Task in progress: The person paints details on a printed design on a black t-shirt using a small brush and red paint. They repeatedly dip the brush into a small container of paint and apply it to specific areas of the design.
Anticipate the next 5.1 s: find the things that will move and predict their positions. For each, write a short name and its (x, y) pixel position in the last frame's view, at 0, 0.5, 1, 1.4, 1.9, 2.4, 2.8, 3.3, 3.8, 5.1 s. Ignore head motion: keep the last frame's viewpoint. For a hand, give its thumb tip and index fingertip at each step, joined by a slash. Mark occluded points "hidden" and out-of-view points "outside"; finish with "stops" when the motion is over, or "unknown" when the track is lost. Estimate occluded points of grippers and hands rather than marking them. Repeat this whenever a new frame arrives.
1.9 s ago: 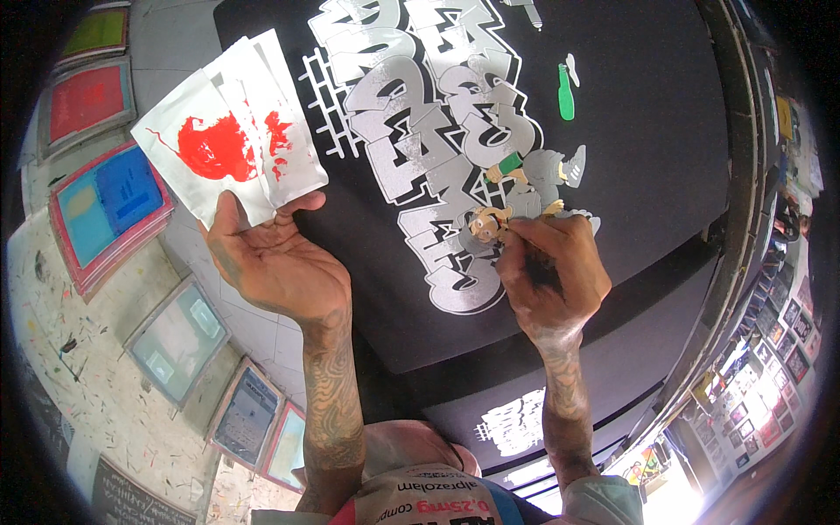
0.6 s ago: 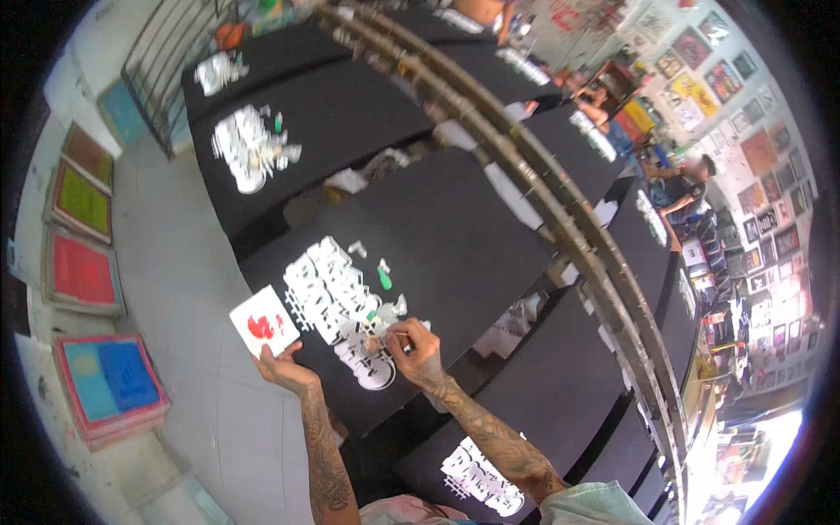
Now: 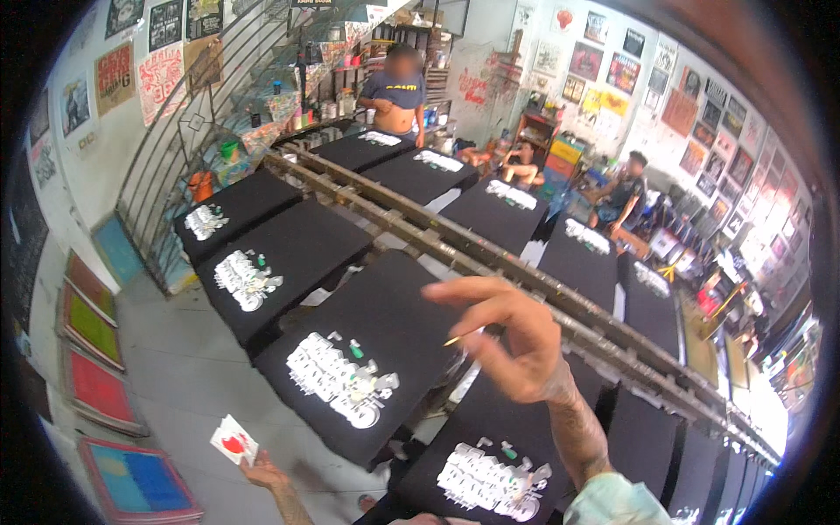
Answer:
white paper palette with red paint: (234, 442) (260, 476) (273, 465) (263, 463) (271, 476) (286, 504) (293, 513) (297, 512) (306, 514) (289, 511)
small thin paint stick: (454, 340) hidden hidden hidden hidden (288, 508) (292, 510) hidden hidden (354, 349)
left hand: (238, 457)/(240, 447) (266, 489)/(267, 475) (274, 482)/(275, 470) (266, 479)/(267, 469) (273, 495)/(274, 484) outside/(283, 511) outside/(291, 515) outside/(297, 521) outside/(293, 518) outside/(281, 517)
right hand: (465, 343)/(463, 334) (298, 501)/(295, 490) (761, 310)/(763, 309) (713, 420)/(713, 420) (599, 361)/(595, 360) (299, 502)/(291, 498) (303, 508)/(292, 505) (314, 510)/(301, 503) (327, 496)/(318, 488) (355, 343)/(353, 332)

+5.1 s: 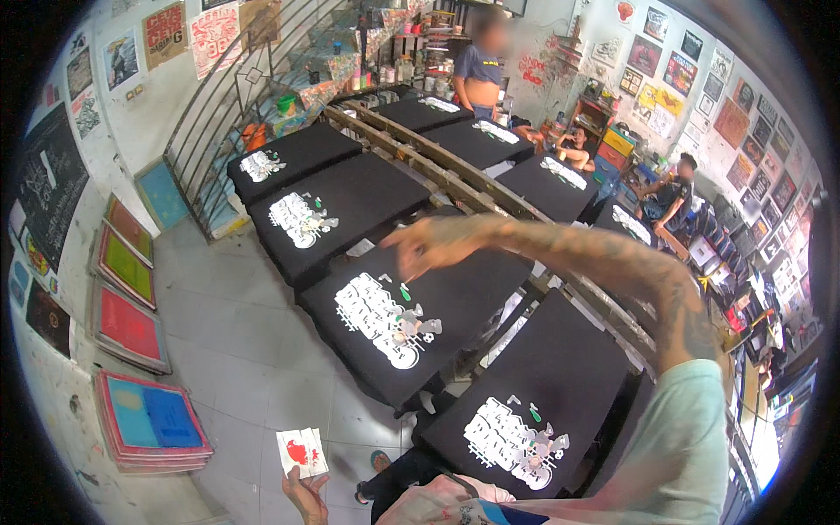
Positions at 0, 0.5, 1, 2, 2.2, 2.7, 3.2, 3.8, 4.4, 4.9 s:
white paper palette with red paint: (302, 453) (300, 460) (302, 463) (303, 444) (307, 438) stops
small thin paint stick: (406, 282) (305, 351) (402, 329) (397, 339) stops
left hand: (293, 467)/(291, 459) (294, 476)/(293, 468) (303, 478)/(304, 472) (305, 453)/(308, 448) (308, 446)/(311, 442) stops
right hand: (409, 275)/(406, 267) (313, 350)/(309, 346) (408, 325)/(404, 322) (407, 334)/(398, 331) stops

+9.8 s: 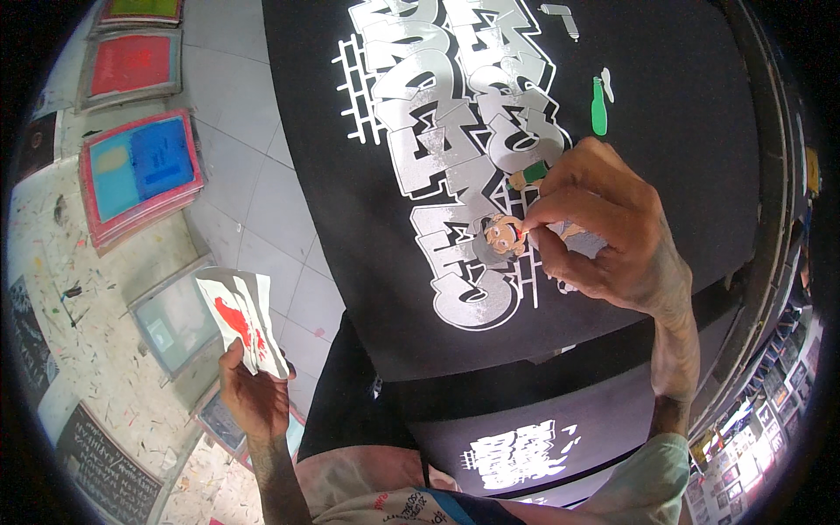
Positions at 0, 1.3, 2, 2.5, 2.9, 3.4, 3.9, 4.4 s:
white paper palette with red paint: (240, 320) (246, 321) (250, 322) (254, 322) (233, 350) (286, 504) outside outside
small thin paint stick: (524, 234) (523, 237) (524, 238) (524, 236) (657, 272) outside outside outside
left hand: (232, 345)/(242, 328) (231, 347)/(247, 330) (245, 352)/(249, 328) (242, 346)/(251, 326) (215, 383)/(231, 351) outside/(291, 485) outside outside
right hand: (540, 232)/(543, 223) (543, 236)/(541, 224) (542, 238)/(540, 227) (544, 239)/(544, 226) (678, 289)/(682, 273) outside outside unknown

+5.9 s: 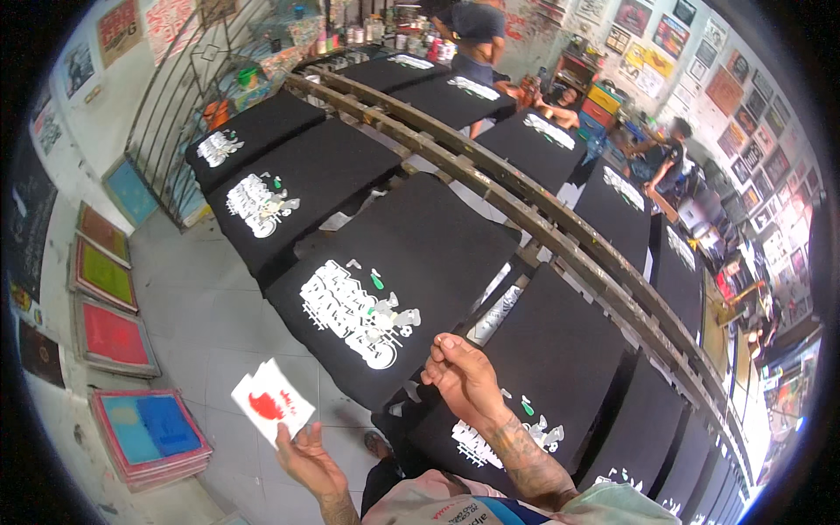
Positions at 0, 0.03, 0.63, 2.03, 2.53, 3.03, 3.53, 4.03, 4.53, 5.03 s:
white paper palette with red paint: (272, 402) (267, 404) (250, 407) (267, 388) stops
left hand: (279, 426)/(282, 411) (273, 427)/(276, 413) (257, 422)/(259, 416) (275, 399)/(276, 398) stops
right hand: (449, 341)/(436, 342) (449, 340)/(436, 341) (399, 321)/(399, 316) (397, 335)/(393, 325) stops

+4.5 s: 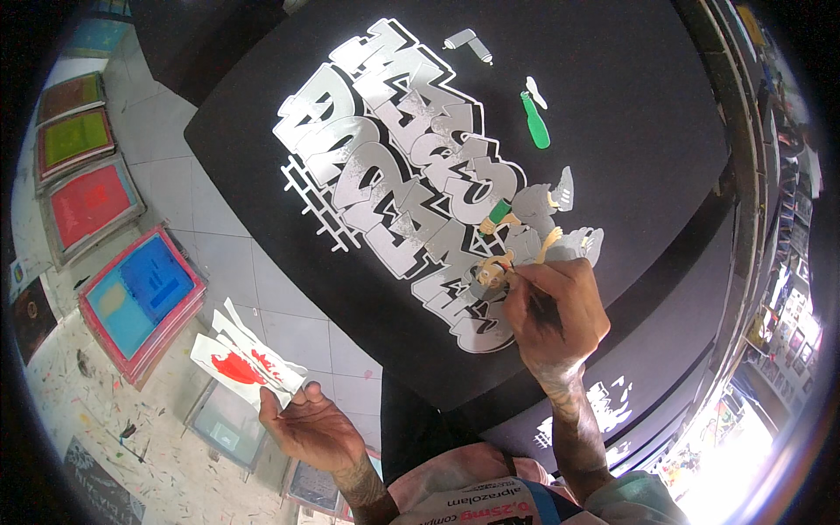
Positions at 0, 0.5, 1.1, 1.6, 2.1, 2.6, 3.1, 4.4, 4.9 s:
white paper palette with red paint: (245, 361) (248, 362) (296, 356) (287, 372) (260, 384) (250, 360) (249, 353) stops
small thin paint stick: (509, 270) (511, 271) (311, 412) (301, 412) (427, 347) (531, 279) (512, 274) stops
left hand: (261, 398)/(263, 370) (264, 398)/(267, 368) (307, 413)/(306, 383) (305, 431)/(302, 391) (275, 425)/(266, 393) (269, 407)/(264, 372) (274, 409)/(264, 373) (279, 403)/(268, 368) (272, 400)/(266, 365)
right hand: (519, 278)/(529, 268) (521, 281)/(531, 268) (346, 421)/(312, 416) (331, 419)/(301, 422) (478, 367)/(472, 374) (521, 280)/(530, 269) (524, 282)/(530, 275) (520, 283)/(530, 276) (511, 288)/(526, 273)

